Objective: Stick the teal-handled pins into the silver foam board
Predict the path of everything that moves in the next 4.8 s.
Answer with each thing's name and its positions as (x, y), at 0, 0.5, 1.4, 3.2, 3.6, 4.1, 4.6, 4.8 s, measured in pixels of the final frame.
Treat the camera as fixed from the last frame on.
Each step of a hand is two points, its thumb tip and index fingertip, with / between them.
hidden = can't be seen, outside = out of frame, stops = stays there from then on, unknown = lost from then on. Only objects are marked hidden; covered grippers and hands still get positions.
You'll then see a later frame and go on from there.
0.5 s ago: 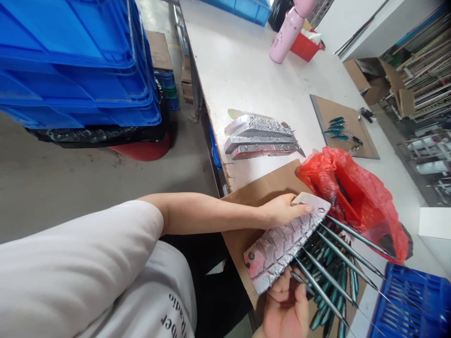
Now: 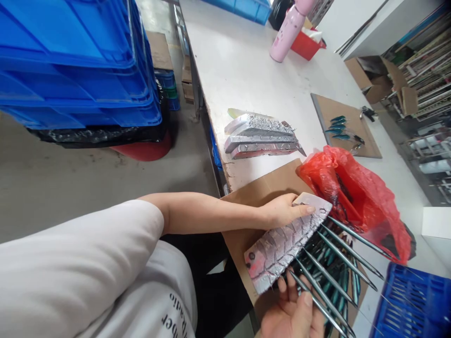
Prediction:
teal-handled pin: (317, 304) (317, 304) (309, 298) (324, 298) (324, 298) stops
teal-handled pin: hidden hidden hidden hidden (315, 329) (310, 302) stops
left hand: (315, 209)/(307, 209) (314, 209)/(307, 207) (317, 209)/(314, 210) (313, 200)/(312, 203) stops
right hand: (305, 291)/(308, 280) (303, 287)/(305, 280) (318, 290)/(312, 284) unknown

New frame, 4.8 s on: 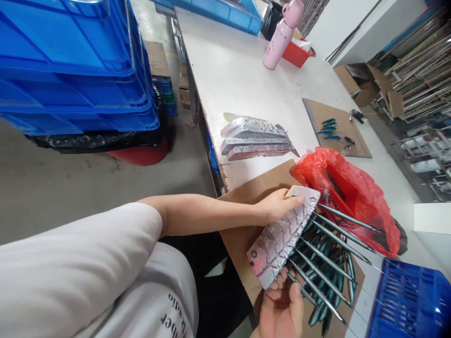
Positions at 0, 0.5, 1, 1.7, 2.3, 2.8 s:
teal-handled pin: (305, 293) (311, 302) (306, 291) (306, 290) (306, 289) (307, 295)

